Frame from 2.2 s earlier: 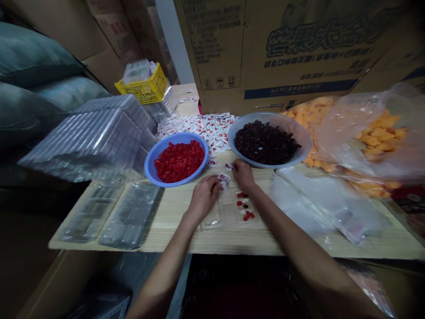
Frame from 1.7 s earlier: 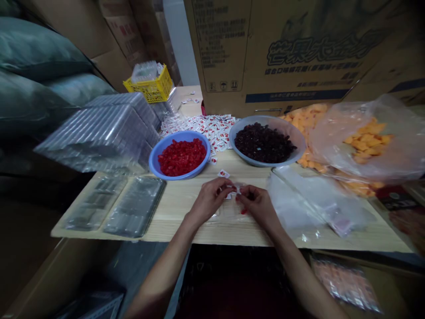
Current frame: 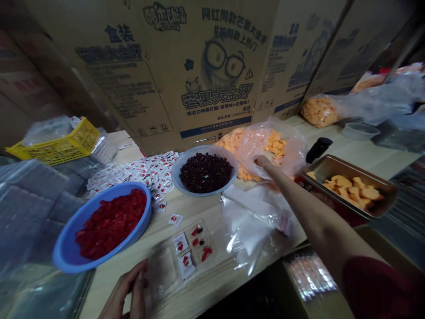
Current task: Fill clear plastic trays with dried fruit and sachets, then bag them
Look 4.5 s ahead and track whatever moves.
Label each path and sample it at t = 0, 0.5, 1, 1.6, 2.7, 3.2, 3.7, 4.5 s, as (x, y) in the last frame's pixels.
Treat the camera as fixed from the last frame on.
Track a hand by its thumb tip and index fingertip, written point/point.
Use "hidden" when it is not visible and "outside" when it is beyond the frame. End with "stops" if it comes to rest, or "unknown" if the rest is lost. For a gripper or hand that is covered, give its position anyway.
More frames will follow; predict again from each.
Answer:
orange fruit-shaped piece: hidden hidden (166, 272) (166, 286) (167, 274) stops
orange fruit-shaped piece: hidden hidden hidden hidden hidden hidden (341, 175) (154, 269)
left hand: (148, 278)/(148, 263) (157, 265)/(157, 252) (147, 289)/(151, 275) (150, 299)/(158, 287) (158, 284)/(161, 262) unknown

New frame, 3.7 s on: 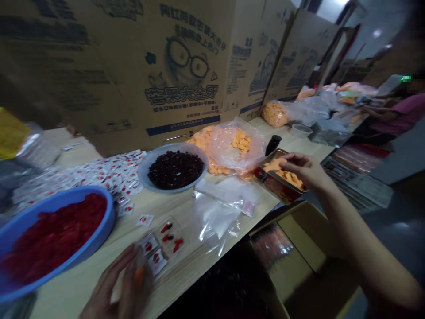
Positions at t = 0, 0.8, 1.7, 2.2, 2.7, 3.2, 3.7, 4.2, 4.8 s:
orange fruit-shaped piece: (282, 162) (120, 272) (133, 265) (131, 261) stops
right hand: (279, 164)/(279, 162) (135, 270)/(126, 274) (137, 275)/(132, 282) (154, 253)/(154, 254) (167, 271)/(163, 267) (169, 271)/(165, 267) (170, 272)/(167, 268) (142, 307)/(137, 304) outside

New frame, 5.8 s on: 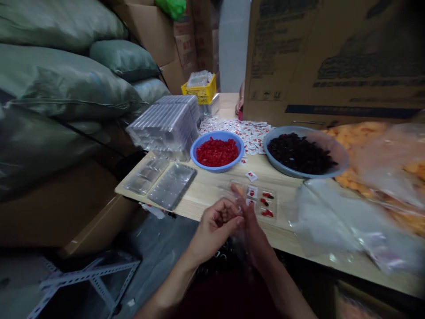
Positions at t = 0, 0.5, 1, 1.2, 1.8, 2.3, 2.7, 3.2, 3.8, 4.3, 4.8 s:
clear plastic compartment tray: (253, 198) (253, 198) (253, 198) (253, 198) (253, 198) (253, 198) (253, 198) (253, 198) (251, 197) (248, 209) (251, 222)
small white and red sachet: (252, 192) (252, 192) (252, 192) (252, 192) (252, 192) (252, 192) (252, 192) (252, 192) (252, 192) (249, 200) (251, 212)
small white and red sachet: (252, 205) (252, 205) (252, 205) (252, 205) (252, 205) (252, 205) (252, 205) (252, 205) (252, 205) (248, 217) (253, 231)
orange fruit-shaped piece: (234, 200) (234, 200) (234, 200) (234, 200) (234, 200) (234, 200) (234, 200) (234, 200) (234, 200) (230, 212) (232, 230)
orange fruit-shaped piece: (239, 190) (239, 190) (239, 190) (239, 190) (239, 190) (239, 190) (239, 190) (239, 190) (239, 190) (231, 200) (231, 214)
clear plastic lid: (239, 222) (236, 232) (236, 232) (236, 232) (203, 210) (229, 206) (234, 215) (236, 215) (251, 196) (248, 208) (252, 221)
clear plastic lid: hidden hidden hidden hidden (183, 190) (172, 184) stops
left hand: (238, 215)/(233, 216) (246, 217)/(246, 219) (244, 216)/(244, 221) (245, 218)/(244, 221) (190, 193)/(190, 196) (187, 178)/(188, 180) (188, 171)/(190, 172) (223, 202)/(218, 185) (236, 183)/(231, 178) (230, 199)/(225, 196) (239, 220)/(238, 213)
right hand: (247, 204)/(235, 189) (256, 204)/(235, 192) (252, 205)/(234, 194) (253, 206)/(234, 194) (215, 195)/(210, 195) (248, 197)/(241, 195) (253, 202)/(248, 197) (253, 238)/(264, 212) (274, 201)/(277, 192) (270, 205)/(276, 193) (278, 212)/(278, 198)

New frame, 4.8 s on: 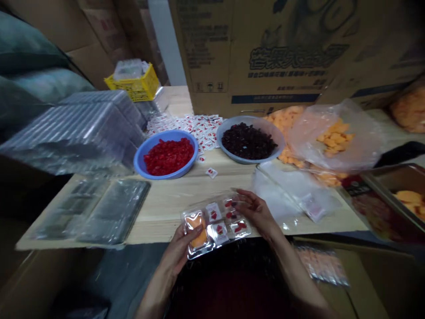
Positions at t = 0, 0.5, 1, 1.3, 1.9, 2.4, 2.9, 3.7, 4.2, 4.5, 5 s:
clear plastic compartment tray: (216, 223) (193, 204) (202, 211) (224, 210) (234, 222) (237, 226) (238, 226) (245, 222) (252, 216) (263, 214) (275, 195)
small white and red sachet: (213, 214) (190, 196) (199, 203) (220, 201) (233, 213) (237, 216) (238, 217) (241, 210) (249, 209) hidden hidden
small white and red sachet: (218, 232) (199, 210) (208, 218) (230, 215) (242, 230) (246, 234) (247, 233) (252, 228) hidden hidden hidden
orange fruit-shaped piece: (199, 238) (183, 224) (192, 232) (213, 228) (223, 242) (228, 244) (229, 244) (234, 239) (243, 238) (254, 239) (259, 215)
orange fruit-shaped piece: (194, 222) (176, 211) (185, 218) (205, 214) (215, 226) (219, 228) (220, 229) (226, 224) (233, 221) (246, 223) (255, 203)
clear plastic lid: (216, 222) (193, 203) (202, 210) (224, 209) (235, 221) (237, 226) (239, 225) (246, 221) (253, 215) (264, 213) (276, 195)
clear plastic bag: (282, 197) (277, 193) (273, 197) (277, 197) (274, 196) (274, 197) (276, 196) (272, 203) (268, 207) (274, 210) (280, 193)
left hand: (203, 227)/(202, 217) (185, 215)/(184, 204) (194, 221)/(191, 211) (215, 218)/(211, 208) (229, 230)/(222, 222) (233, 232)/(228, 222) (232, 231)/(227, 221) (239, 226)/(232, 216) (247, 224)/(239, 214) (252, 231)/(254, 225) (267, 218)/(265, 208)
right hand: (236, 206)/(237, 190) (266, 216)/(262, 218) (258, 211)/(265, 216) (260, 211)/(264, 216) (267, 210)/(267, 213) (264, 214)/(262, 217) (262, 213)/(258, 216) (272, 225)/(269, 228) (262, 225)/(259, 227) (260, 212)/(256, 218) (266, 200)/(263, 206)

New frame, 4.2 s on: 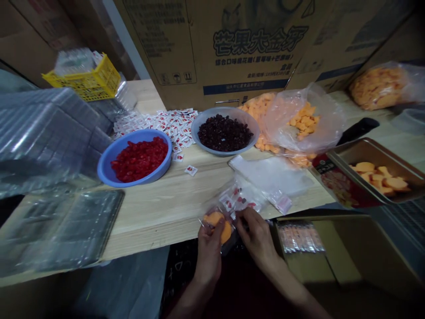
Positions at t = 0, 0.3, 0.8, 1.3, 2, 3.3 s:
clear plastic compartment tray: (231, 209) (242, 205) (251, 186) (240, 199) (266, 187) (313, 234)
orange fruit-shaped piece: (225, 232) (237, 231) (240, 207) hidden hidden hidden
orange fruit-shaped piece: (214, 218) (227, 217) (234, 196) (228, 210) hidden hidden
clear plastic lid: (231, 208) (242, 204) (251, 186) (240, 199) (266, 187) (313, 234)
clear plastic bag: (244, 198) (249, 200) (252, 183) (242, 199) (264, 191) (313, 234)
stack of clear plastic bags: (271, 180) (271, 180) (271, 180) (271, 180) (266, 179) (250, 179)
left hand: (225, 220)/(219, 210) (231, 225)/(234, 218) (242, 210)/(242, 199) (225, 214)/(224, 213) (238, 181)/(242, 169) (246, 196)/(252, 180)
right hand: (241, 217)/(238, 220) (238, 204)/(235, 210) (242, 192)/(241, 197) (228, 225)/(227, 227) (301, 210)/(298, 191) (325, 224)/(321, 225)

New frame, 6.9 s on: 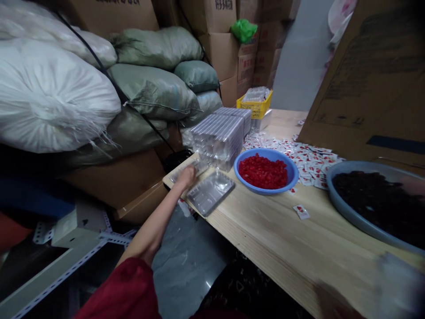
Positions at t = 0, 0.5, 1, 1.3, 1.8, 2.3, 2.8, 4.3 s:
clear plastic compartment tray: (191, 168) (187, 171) (200, 181) (279, 246) (288, 240) stops
red dried fruit piece: hidden hidden hidden hidden hidden (253, 175) (307, 229) (309, 242)
dark dried fruit piece: hidden hidden hidden hidden hidden (369, 210) (398, 207) (312, 238)
left hand: (197, 173)/(195, 172) (189, 171)/(191, 172) (186, 180)/(187, 184) (284, 226)/(275, 230) (265, 176)/(267, 173) (262, 177)/(262, 175) (323, 236)/(328, 238) (265, 169)/(265, 166)

